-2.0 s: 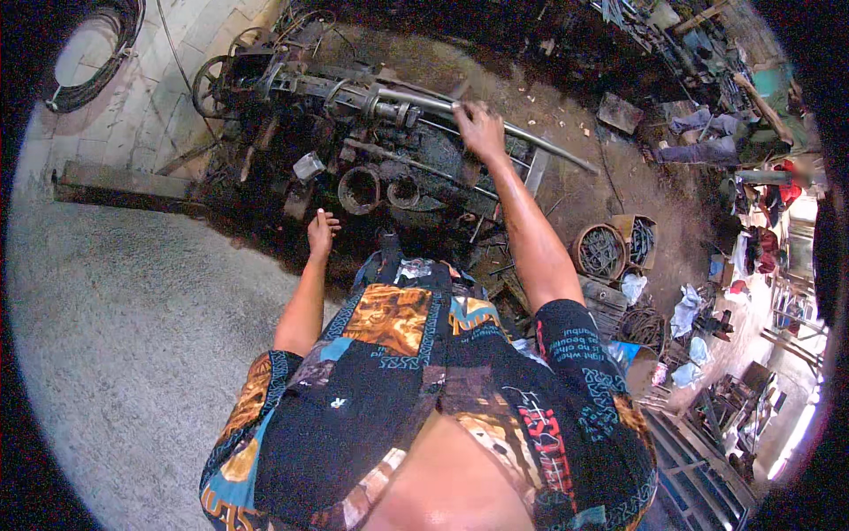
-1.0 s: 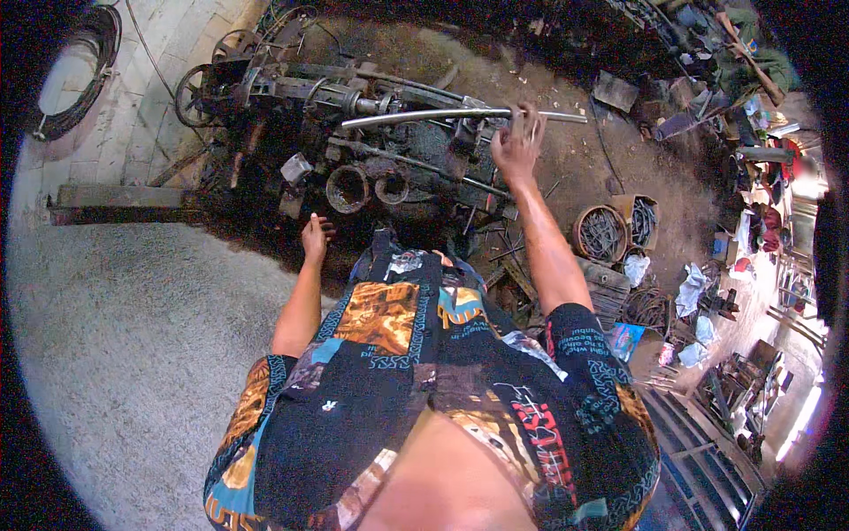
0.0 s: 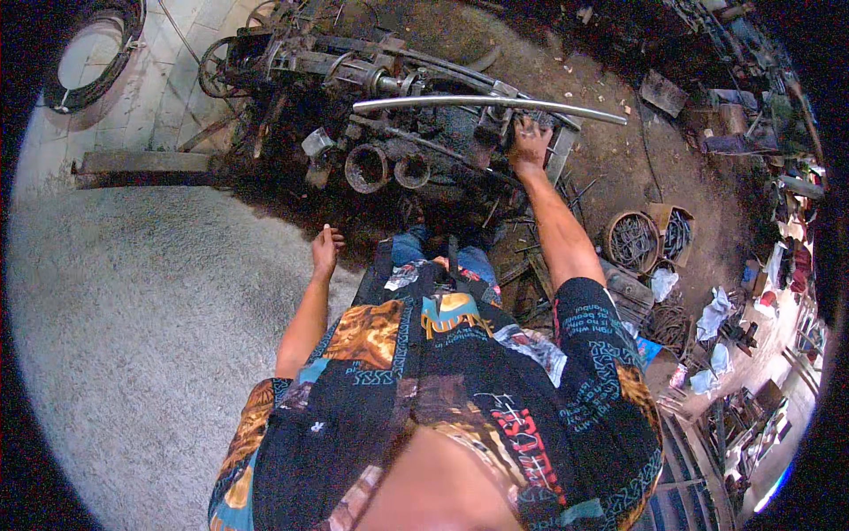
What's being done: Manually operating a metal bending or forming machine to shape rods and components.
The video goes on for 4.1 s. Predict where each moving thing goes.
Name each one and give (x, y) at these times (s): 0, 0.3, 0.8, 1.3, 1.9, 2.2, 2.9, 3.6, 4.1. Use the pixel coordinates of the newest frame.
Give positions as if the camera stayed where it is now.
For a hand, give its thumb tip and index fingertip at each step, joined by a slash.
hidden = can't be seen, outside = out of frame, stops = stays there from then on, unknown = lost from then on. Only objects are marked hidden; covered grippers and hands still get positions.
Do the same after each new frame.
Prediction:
thin steel rod: hidden hidden hidden hidden (522, 148) (528, 159) (550, 203) (586, 178) (593, 163)
left hand: (326, 224)/(338, 231) (330, 217)/(340, 224) (331, 218)/(342, 226) (333, 216)/(343, 223) (336, 209)/(347, 216) (359, 183)/(367, 192) (387, 175)/(390, 185) (424, 158)/(425, 169) (416, 162)/(417, 174)
right hand: (517, 143)/(516, 120) (513, 137)/(511, 121) (509, 138)/(512, 122) (518, 141)/(516, 121) (527, 160)/(529, 150) (526, 168)/(531, 164) (548, 210)/(554, 203) (580, 191)/(588, 183) (587, 173)/(594, 165)

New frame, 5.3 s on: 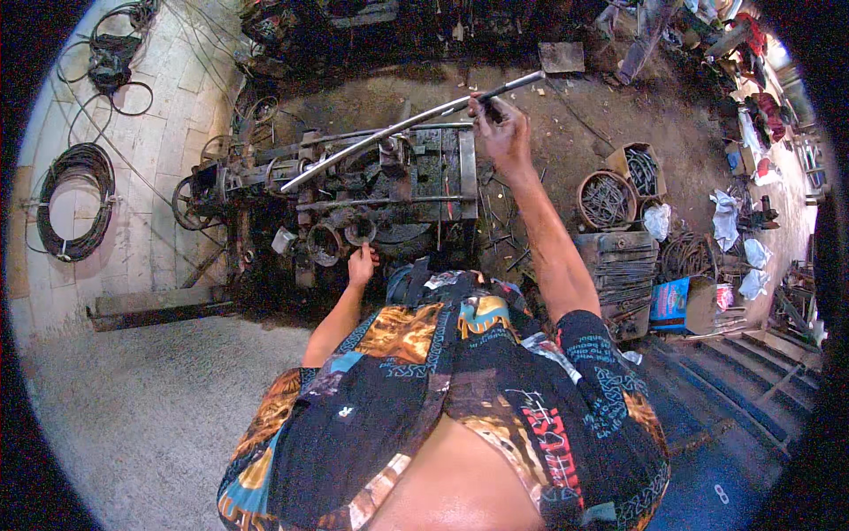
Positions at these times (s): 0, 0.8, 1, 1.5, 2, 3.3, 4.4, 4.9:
thin steel rod: (478, 109) (452, 121) (451, 122) (488, 135) (516, 208) (521, 257) hidden hidden
left hand: (366, 241)/(373, 253) (364, 251)/(371, 262) (364, 251)/(370, 262) (361, 255)/(367, 266) (359, 263)/(358, 273) (373, 255)/(373, 263) (495, 261)/(486, 258) (537, 253)/(530, 251)
right hand: (469, 109)/(481, 99) (442, 132)/(458, 121) (438, 133)/(456, 123) (481, 138)/(493, 133) (511, 203)/(520, 207) (502, 263)/(510, 265) (591, 294)/(589, 293) (592, 301)/(593, 307)

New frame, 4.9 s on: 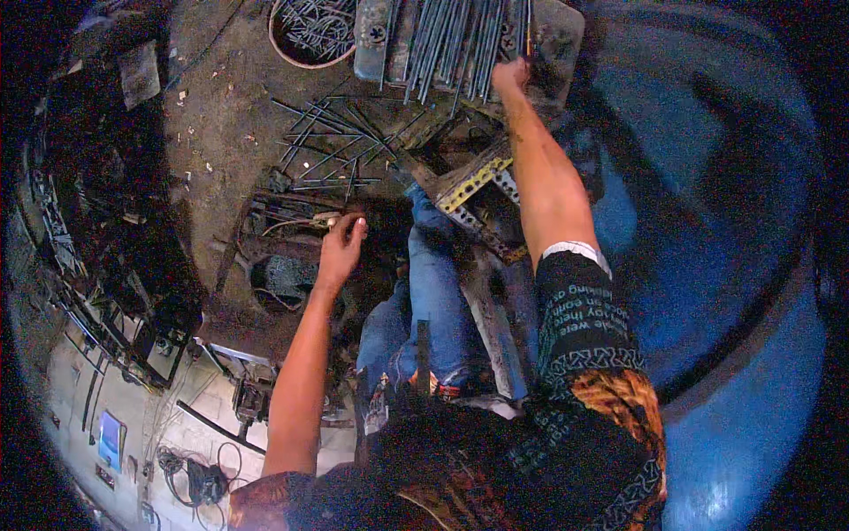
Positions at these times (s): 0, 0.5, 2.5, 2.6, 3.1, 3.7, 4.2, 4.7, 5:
left hand: (361, 221)/(359, 217) (338, 251)/(336, 251) (361, 252)/(362, 252) (373, 246)/(374, 247) stops
right hand: (499, 64)/(510, 63) (494, 65)/(496, 68) (483, 58)/(493, 62) (497, 52)/(508, 54) (497, 55)/(513, 50) (500, 53)/(513, 53) (497, 55)/(506, 58) (492, 58)/(499, 60) (484, 55)/(493, 55)

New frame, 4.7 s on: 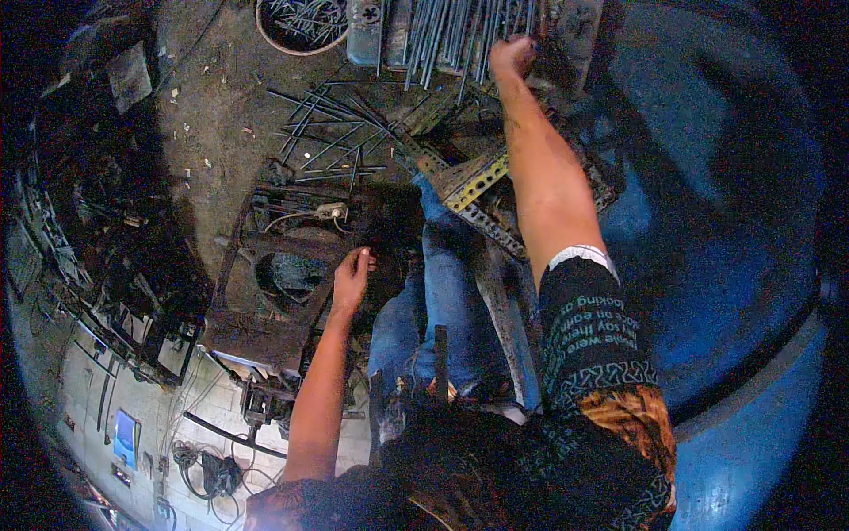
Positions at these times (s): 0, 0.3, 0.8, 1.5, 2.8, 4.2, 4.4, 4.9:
right hand: (499, 36)/(506, 39) (490, 34)/(500, 34) (515, 32)/(527, 36) (475, 37)/(492, 31) (480, 26)/(495, 14) (474, 40)/(487, 38) (468, 41)/(480, 42) (446, 30)/(472, 22)

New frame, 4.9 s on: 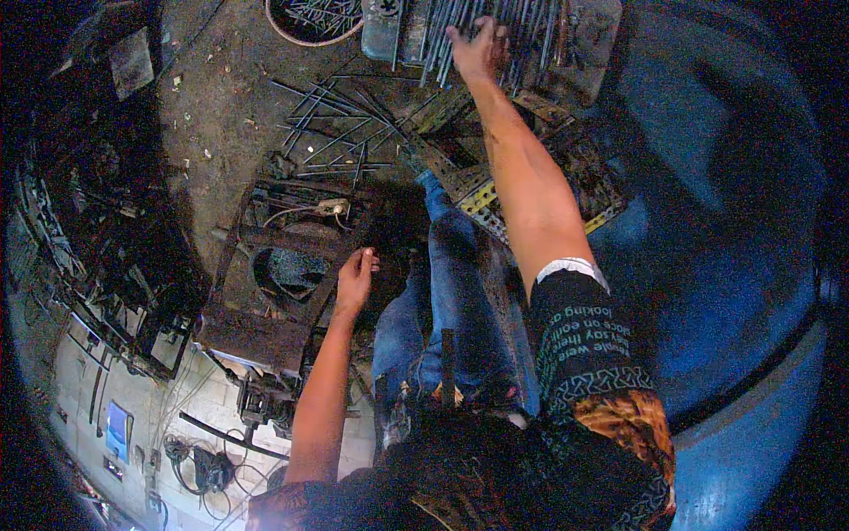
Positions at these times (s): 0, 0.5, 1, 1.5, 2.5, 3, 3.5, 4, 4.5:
right hand: (455, 30)/(482, 23) (465, 32)/(482, 27) (441, 42)/(452, 40) (451, 42)/(462, 43) (446, 56)/(459, 53) (446, 57)/(453, 56) (511, 53)/(521, 54) (525, 58)/(534, 59) (529, 56)/(515, 51)

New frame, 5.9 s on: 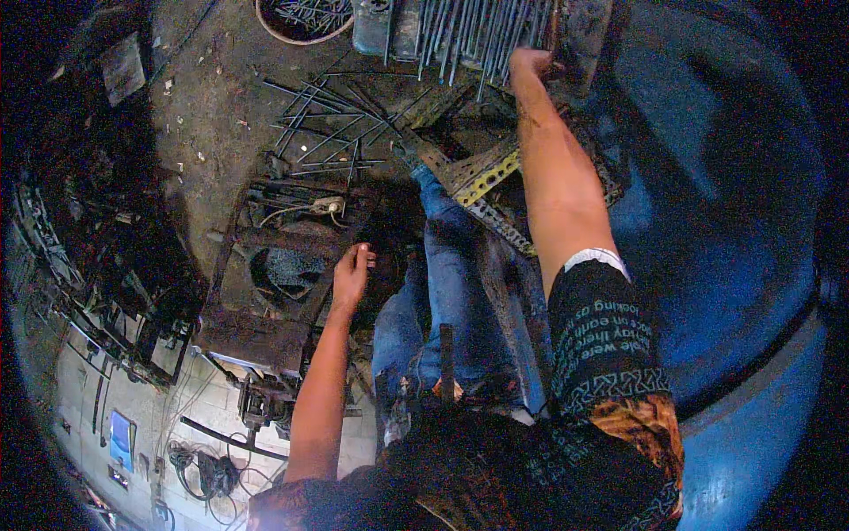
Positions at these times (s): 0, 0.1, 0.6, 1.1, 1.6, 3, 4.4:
long silver lever bar: (231, 441) (231, 441) (231, 441) (231, 441) (231, 441) (265, 438) (263, 418)
thin steel rod: hidden hidden (543, 29) (550, 20) (385, 86) (287, 331) (274, 341)
left hand: (365, 247)/(368, 247) (373, 243)/(376, 243) (375, 242)/(379, 242) (373, 248)/(378, 246) (337, 314)/(347, 300) (292, 441)/(283, 439) (275, 414)/(280, 412)
right hand: (525, 49)/(533, 58) (543, 33)/(549, 40) (540, 25)/(553, 31) (539, 32)/(540, 36) (425, 150)/(433, 169) (308, 336)/(308, 316) (276, 336)/(266, 337)

